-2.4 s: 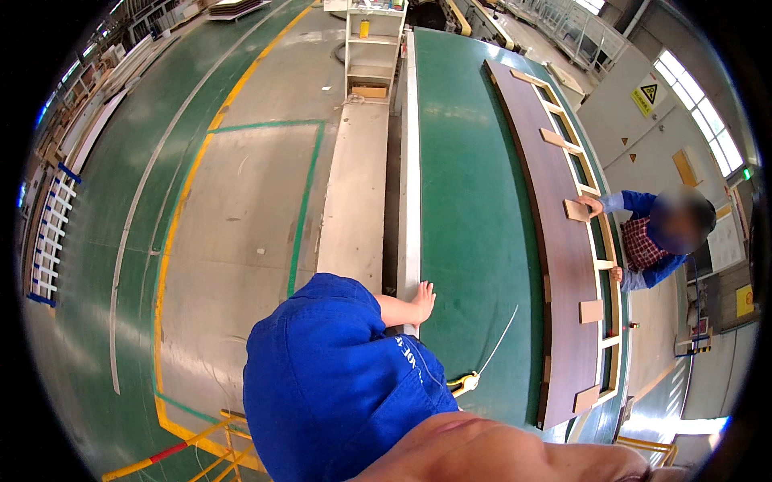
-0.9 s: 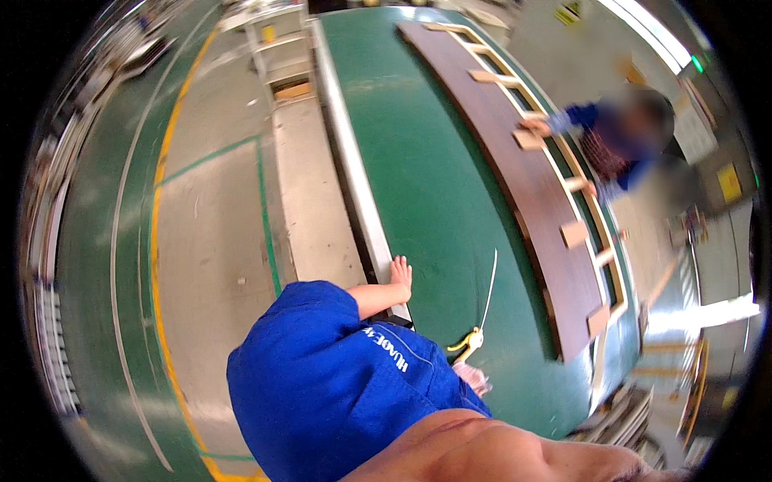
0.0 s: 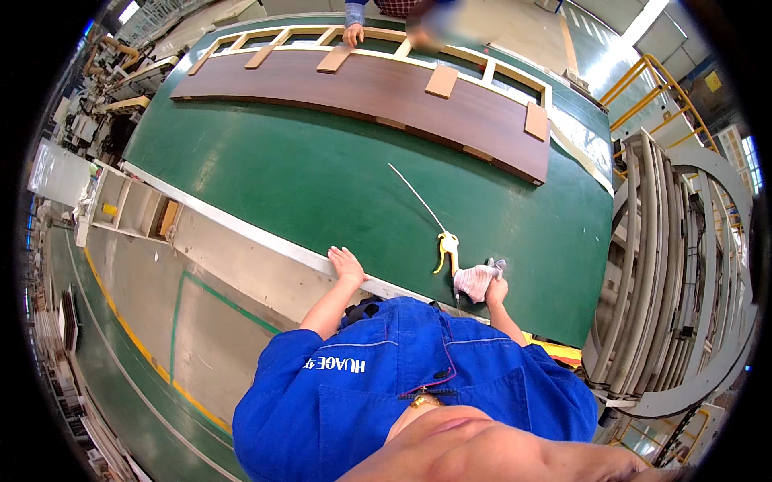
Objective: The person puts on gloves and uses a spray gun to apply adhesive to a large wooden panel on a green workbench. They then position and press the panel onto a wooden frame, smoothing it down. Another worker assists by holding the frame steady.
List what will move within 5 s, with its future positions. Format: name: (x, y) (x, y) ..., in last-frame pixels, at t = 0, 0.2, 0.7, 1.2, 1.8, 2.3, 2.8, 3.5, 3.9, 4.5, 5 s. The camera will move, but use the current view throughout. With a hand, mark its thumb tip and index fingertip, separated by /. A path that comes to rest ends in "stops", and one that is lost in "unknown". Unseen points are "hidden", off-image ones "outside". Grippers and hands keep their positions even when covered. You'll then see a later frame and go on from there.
yellow air blow gun with long nozzle: (449, 243) (449, 243) (449, 243) (475, 246) (542, 337) (552, 263) stops
white work glove: (476, 280) (475, 280) (474, 265) (458, 271) (519, 328) (530, 264) (541, 274) stops
long dark brown wooden panel: (368, 90) (368, 90) (368, 90) (368, 90) (368, 90) (368, 90) (368, 90) (339, 96) (327, 99) (326, 100) (324, 119)
right hand: (494, 271)/(491, 280) (493, 271)/(491, 278) (488, 258)/(488, 261) (464, 267)/(480, 260) (529, 336)/(536, 341) (543, 271)/(567, 287) (483, 227)/(494, 221) (397, 81)/(402, 76) (409, 76)/(414, 81) (407, 79)/(413, 85) (402, 86)/(408, 93)

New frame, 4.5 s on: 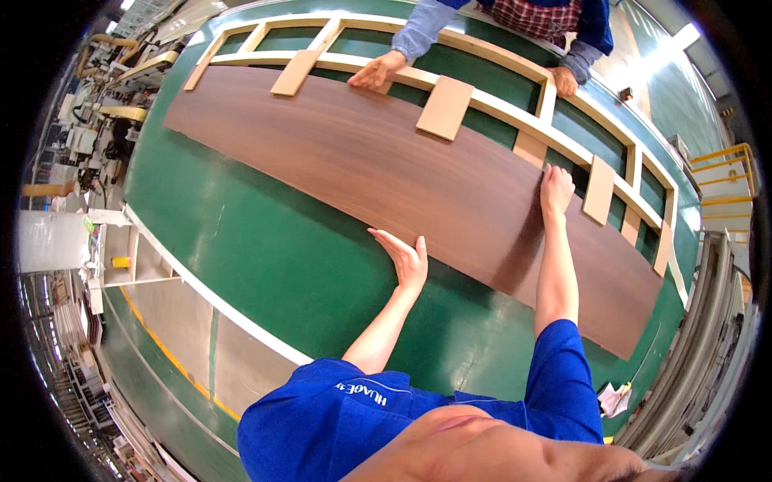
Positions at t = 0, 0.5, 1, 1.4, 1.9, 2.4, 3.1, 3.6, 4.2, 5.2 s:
long dark brown wooden panel: (428, 183) (415, 193) (459, 220) (451, 220) (446, 216) (410, 211) (410, 219) (414, 220) (401, 238) (484, 248)
left hand: (422, 237)/(378, 230) (383, 197)/(366, 176) (424, 123)/(418, 103) (426, 119)/(415, 99) (433, 135)/(422, 95) (436, 139)/(411, 99) (430, 128)/(406, 103) (427, 129)/(403, 106) (407, 143)/(390, 127) (434, 276)/(422, 254)
right hand: (548, 166)/(553, 176) (543, 181)/(547, 190) (538, 184)/(542, 191) (536, 184)/(539, 192) (541, 185)/(542, 194) (537, 190)/(539, 200) unknown

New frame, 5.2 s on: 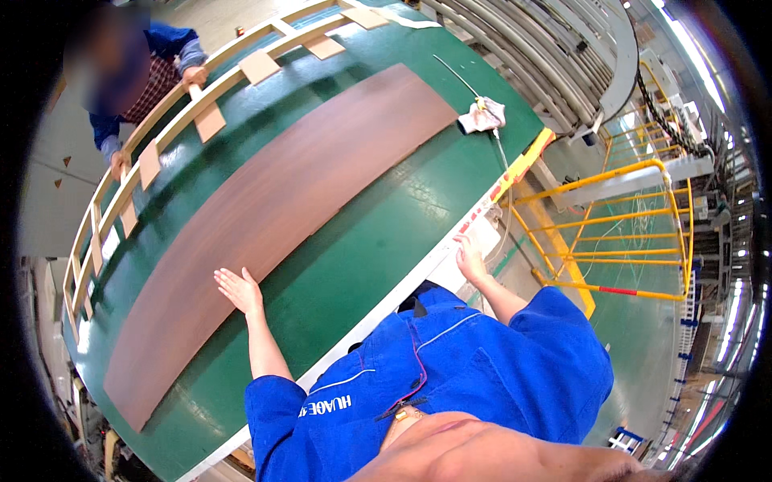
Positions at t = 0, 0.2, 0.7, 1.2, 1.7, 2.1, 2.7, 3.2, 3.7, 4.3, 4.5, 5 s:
yellow air blow gun with long nozzle: (482, 106) (482, 106) (482, 106) (482, 106) (482, 106) (482, 106) (536, 150) (473, 202) (553, 163) (467, 100) (481, 117) (424, 216)
white work glove: (481, 118) (481, 118) (481, 118) (481, 118) (481, 118) (481, 118) (481, 118) (481, 118) (481, 118) (481, 144) (476, 178) (469, 281)
long dark brown wooden panel: (253, 217) (276, 179) stops
left hand: (243, 269)/(220, 269) (268, 264)/(242, 266) (279, 252)/(269, 253) (135, 232)/(133, 229) (276, 282)/(275, 278) (280, 284)/(278, 279) (331, 422)/(327, 425) (225, 437)/(227, 439) (241, 420)/(237, 420) (256, 387)/(255, 382) (265, 388)/(265, 381) (290, 401)/(287, 394)
right hand: (461, 251)/(457, 240) (474, 227)/(473, 219) (443, 116)/(439, 114) (351, 27)/(350, 24) (380, 220)/(372, 219) (443, 179)/(438, 171) (508, 156)/(515, 157) (420, 251)/(437, 233) (525, 212)/(531, 208) (485, 141)/(487, 135) (482, 170)/(480, 170) (445, 258)/(445, 260)

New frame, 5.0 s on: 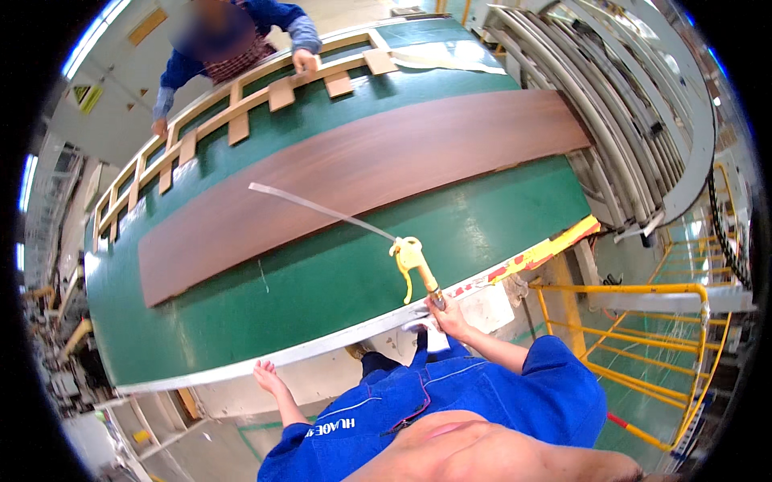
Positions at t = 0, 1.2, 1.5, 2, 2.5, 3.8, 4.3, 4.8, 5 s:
yellow air blow gun with long nozzle: (409, 254) (447, 176) (400, 192) (446, 192) (446, 192) (446, 192) (403, 217) (393, 244) (398, 255)
white work glove: (432, 330) (457, 251) (442, 242) hidden hidden (487, 185) (427, 256) (396, 281) (363, 305)
long dark brown wooden panel: (344, 169) (377, 165) (398, 160) (472, 141) (481, 152) (460, 161) (310, 174) stops
left hand: (255, 364)/(257, 358) (322, 171)/(307, 160) (319, 165)/(309, 153) (314, 113)/(302, 115) (515, 97)/(504, 99) (475, 106)/(472, 105) (426, 277)/(404, 259) (399, 280)/(392, 276) (361, 299)/(352, 294)
right hand: (426, 300)/(426, 301) (451, 234)/(451, 237) (433, 237)/(437, 220) (592, 153)/(578, 154) (587, 160)/(574, 167) (579, 173)/(581, 174) (469, 266)/(470, 245) (449, 258)/(453, 259) (457, 266)/(458, 269)

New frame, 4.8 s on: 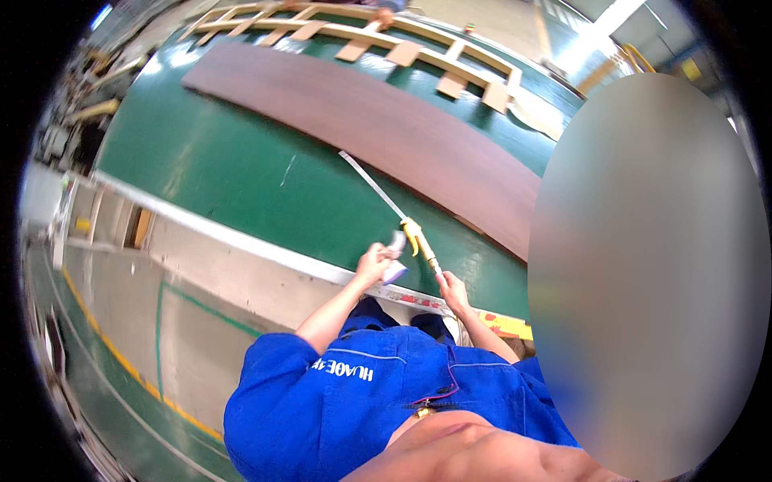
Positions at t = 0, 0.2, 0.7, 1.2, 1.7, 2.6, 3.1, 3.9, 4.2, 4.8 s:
yellow air blow gun with long nozzle: (413, 231) (411, 241) (486, 139) (497, 101) (489, 58) (498, 75) (413, 178) (182, 254) (179, 180) (217, 95)
white work glove: (392, 259) (354, 255) (380, 212) (420, 101) (451, 63) (351, 136) (305, 255) (165, 276) (151, 213) (126, 239)
left hand: (391, 263)/(388, 255) (352, 252)/(348, 243) (362, 214)/(372, 193) (398, 118)/(405, 106) (443, 67)/(445, 62) (334, 150)/(327, 142) (297, 250)/(303, 247) (195, 244)/(207, 247) (183, 194)/(195, 204) (133, 233)/(138, 240)
right hand: (442, 277)/(444, 281) (443, 287)/(442, 291) (487, 176)/(482, 183) (500, 120)/(498, 132) (500, 88)/(503, 91) (508, 110)/(514, 106) (445, 232)/(440, 239) (219, 282)/(222, 283) (192, 206)/(197, 202) (219, 99)/(211, 108)

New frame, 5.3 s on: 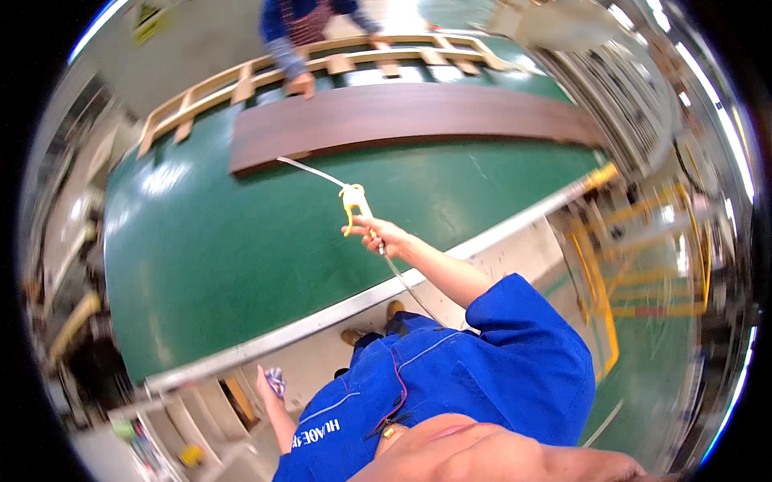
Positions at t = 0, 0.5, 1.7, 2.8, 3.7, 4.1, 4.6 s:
yellow air blow gun with long nozzle: (353, 199) (591, 246) (599, 354) (707, 241) (698, 209) hidden hidden
white work glove: (275, 382) (260, 346) (456, 284) (570, 201) (606, 182) (594, 209) (565, 153)
left hand: (258, 365)/(268, 370) (253, 320)/(257, 333) (462, 267)/(461, 274) (570, 192)/(570, 196) (604, 177)/(600, 174) (583, 225)/(576, 226) (561, 251)/(557, 253)
right hand: (362, 217)/(357, 221) (574, 236)/(569, 233) (571, 356)/(567, 354) (695, 241)/(694, 243) (616, 185)/(612, 176) (592, 202)/(587, 199) (565, 148)/(560, 142)

